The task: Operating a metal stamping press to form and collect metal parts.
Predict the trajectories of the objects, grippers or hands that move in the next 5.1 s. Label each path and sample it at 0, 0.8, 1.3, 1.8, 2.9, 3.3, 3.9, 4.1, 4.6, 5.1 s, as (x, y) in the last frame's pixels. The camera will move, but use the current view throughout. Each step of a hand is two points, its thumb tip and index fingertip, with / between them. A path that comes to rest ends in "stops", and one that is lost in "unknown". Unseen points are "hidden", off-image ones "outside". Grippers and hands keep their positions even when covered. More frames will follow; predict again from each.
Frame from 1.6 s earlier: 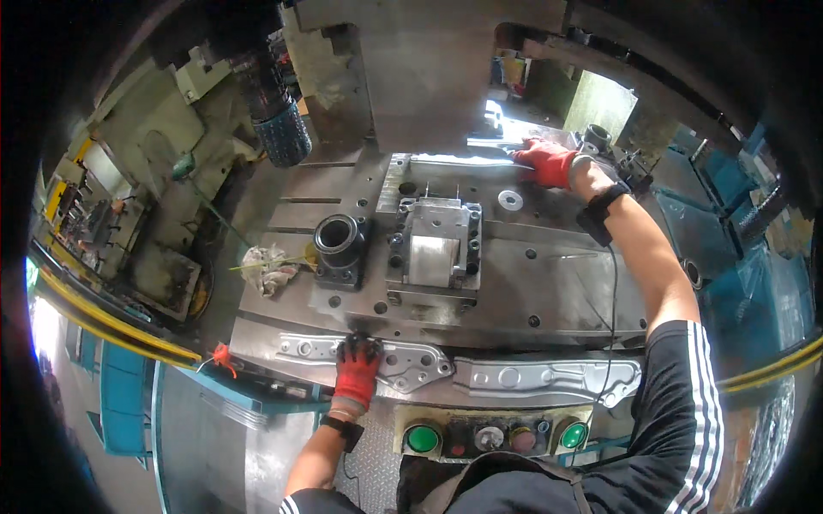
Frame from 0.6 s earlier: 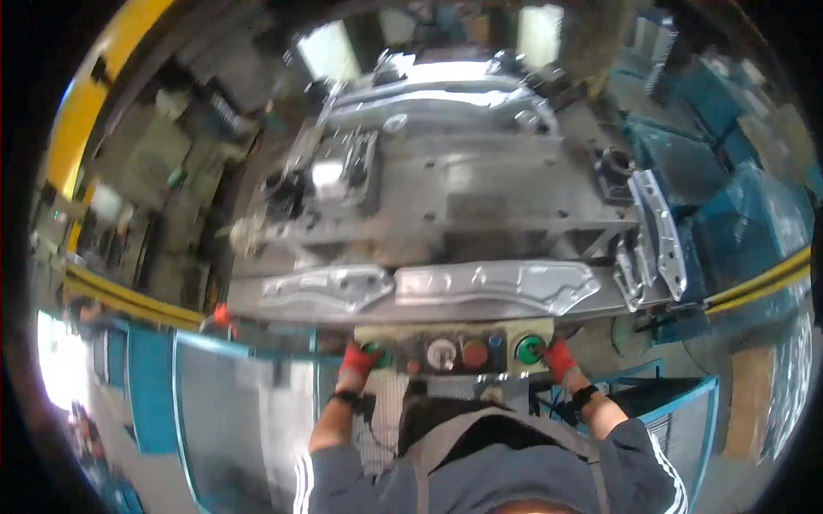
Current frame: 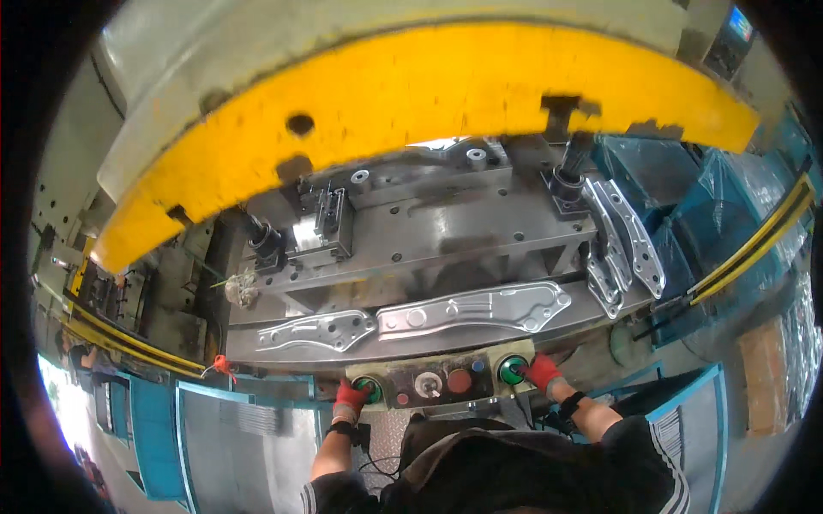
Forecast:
stamped silver metal bracket: (418, 146) (418, 146) (418, 146) (418, 146) (408, 150) (382, 150) (297, 340) (312, 339) stops
stamped silver metal bracket: (475, 308) (475, 308) (478, 312) (520, 224) (519, 210) (522, 212) (530, 213) (530, 210) (533, 211) (401, 132)
left hand: (371, 386)/(355, 377) (355, 352)/(337, 326) (355, 356)/(330, 332) (487, 320)/(467, 238) (402, 155)/(402, 135) (366, 154)/(368, 119) (293, 340)/(293, 315) (307, 338)/(309, 315) (314, 345)/(315, 318) (314, 342)/(315, 317)
right hand: (517, 368)/(525, 362) (489, 342)/(476, 302) (487, 331)/(471, 300) (516, 185)/(501, 188) (518, 198)/(509, 200) (523, 183)/(514, 185) (532, 184)/(521, 189) (537, 184)/(526, 189) (537, 187)/(527, 190) (443, 152)/(429, 125)

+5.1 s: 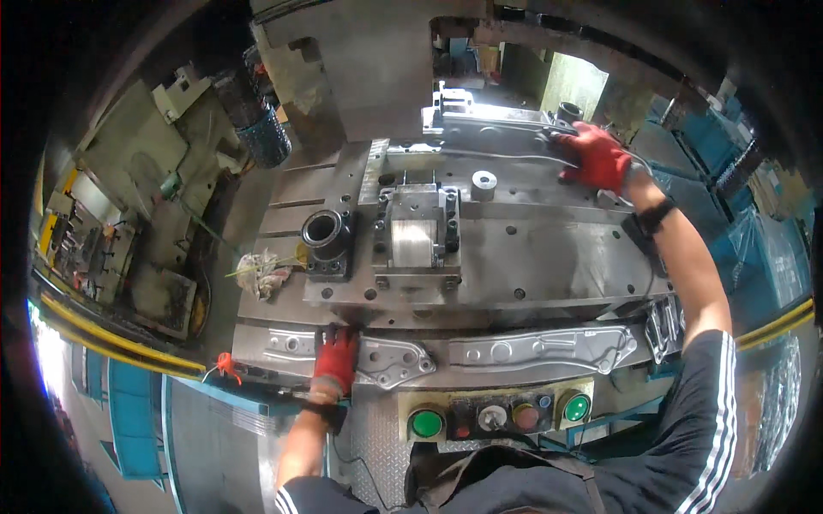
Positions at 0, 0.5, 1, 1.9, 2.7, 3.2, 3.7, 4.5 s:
stamped silver metal bracket: (534, 136) (485, 143) (519, 153) (519, 153) (519, 153) (519, 153) (519, 153) (515, 146)
stamped silver metal bracket: (543, 347) (543, 347) (543, 347) (543, 347) (543, 347) (618, 296) (637, 264) (635, 269)
left hand: (349, 360)/(354, 330) (379, 419)/(362, 396) (420, 419)/(404, 394) (424, 415)/(394, 406) (423, 418)/(397, 404) (591, 407)/(594, 341) (641, 348)/(635, 283) (510, 150)/(525, 109)
right hand: (567, 173)/(558, 136) (506, 162)/(497, 140) (610, 386)/(624, 362) (574, 390)/(580, 382) (558, 367)/(553, 329) (607, 324)/(618, 286) (629, 246)/(614, 234) (633, 235)/(620, 235)

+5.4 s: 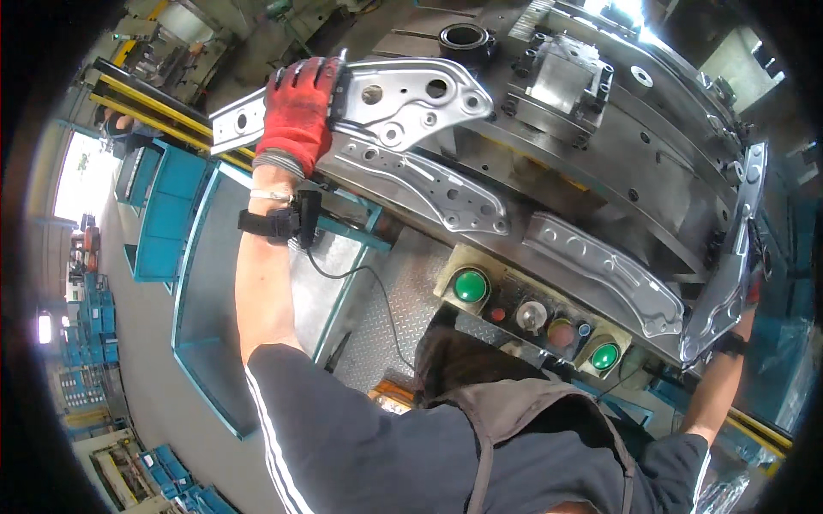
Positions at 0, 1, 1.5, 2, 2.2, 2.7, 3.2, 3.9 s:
stamped silver metal bracket: (350, 103) (432, 182) stops
stamped silver metal bracket: (733, 263) (685, 70) (645, 58) (684, 80) stops
stamped silver metal bracket: (607, 270) (607, 270) (607, 270) (607, 270) (607, 270) (607, 270) (607, 270) (633, 289)
left hand: (318, 115)/(334, 60) (414, 214)/(425, 171) (422, 257)/(419, 225) (465, 281)/(465, 255) (448, 269)/(444, 247) (454, 273)/(448, 247) (455, 270)/(446, 241) (519, 299)/(515, 267)
right hand: (745, 263)/(737, 250) (700, 109)/(694, 77) (663, 83)/(657, 58) (619, 370)/(634, 360) (596, 346)/(610, 337) (594, 341)/(600, 342) (595, 344)/(602, 348) (606, 303)/(610, 266)

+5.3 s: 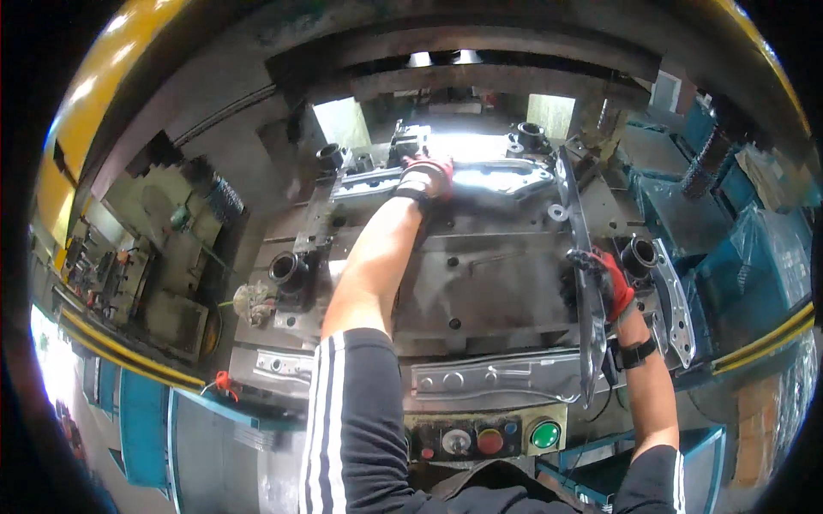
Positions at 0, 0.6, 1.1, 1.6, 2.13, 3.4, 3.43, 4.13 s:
stamped silver metal bracket: (444, 181) (396, 205) (286, 378) (325, 375) stops
stamped silver metal bracket: (586, 283) (592, 283) (605, 278) (605, 273) (580, 255) (455, 180) stops
left hand: (440, 180)/(444, 156) (382, 210)/(397, 188) (278, 387)/(277, 368) (322, 396)/(319, 369) (365, 416)/(351, 385) (383, 444)/(371, 426) (386, 442)/(374, 424) (470, 402)/(461, 382)
right hand: (584, 252)/(574, 254) (605, 237)/(585, 243) (603, 248)/(585, 256) (607, 249)/(594, 252) (570, 246)/(573, 218) (582, 390)/(595, 353) (582, 401)/(594, 373) (532, 423)/(542, 425)

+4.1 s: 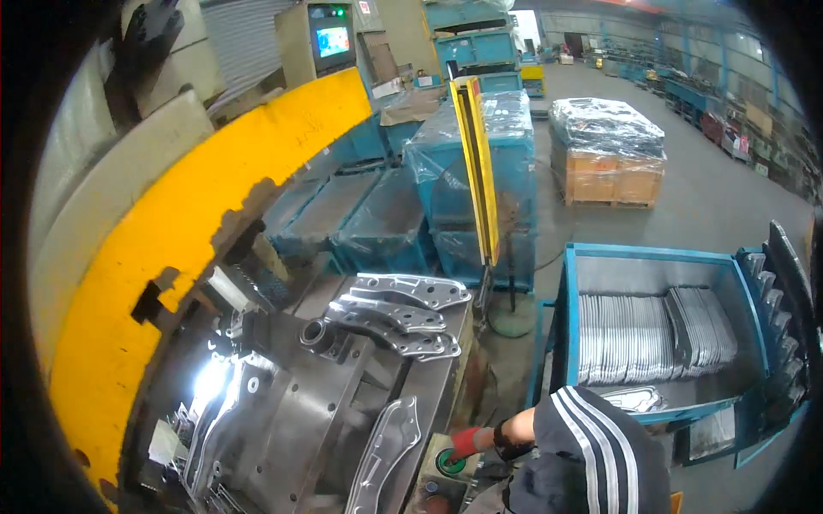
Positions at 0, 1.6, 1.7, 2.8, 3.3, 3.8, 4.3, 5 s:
stamped silver metal bracket: (216, 424) (216, 424) (216, 424) (216, 424) (216, 424) (213, 414) outside outside
stamped silver metal bracket: (383, 456) (334, 443) (327, 436) (321, 383) (324, 387) (329, 389) (338, 372) (347, 344)
left hand: (410, 502)/(392, 501) outside/(353, 494) (405, 498)/(348, 478) (319, 393)/(315, 383) (275, 420)/(236, 410) (221, 433)/(195, 404) outside outside
right hand: (449, 462)/(462, 451) (356, 471)/(335, 459) (341, 462)/(327, 449) (294, 375)/(280, 379) (292, 380)/(287, 385) (294, 375)/(290, 378) (300, 357)/(298, 373) (314, 338)/(315, 345)

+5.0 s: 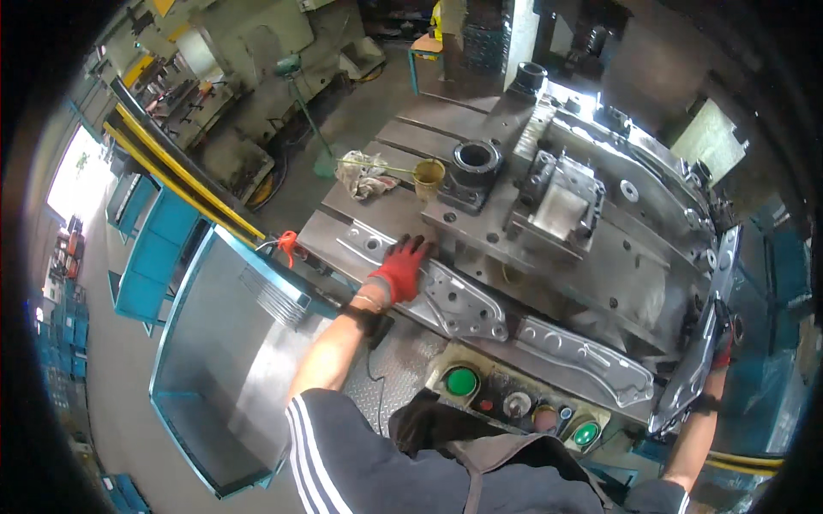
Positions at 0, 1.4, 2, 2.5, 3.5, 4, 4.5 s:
stamped silver metal bracket: (424, 279) (487, 321) stops
stamped silver metal bracket: (705, 334) (693, 315) (696, 343) (654, 431) (648, 423) (657, 424) (650, 418)
thin yellow-handled brush: (375, 166) (370, 209) (632, 273) (725, 269) (728, 257) (697, 289) (605, 171)
left hand: (416, 277)/(425, 241) (372, 204)/(376, 191) (525, 236)/(540, 211) (686, 248)/(700, 238) (704, 244)/(716, 235) (637, 259)/(655, 240) (565, 162)/(570, 146)
right hand: (724, 312)/(715, 306) (703, 289)/(698, 279) (722, 327)/(708, 316) (660, 427)/(662, 409) (649, 429)/(656, 406) (658, 425)/(661, 408) (653, 419)/(654, 401)

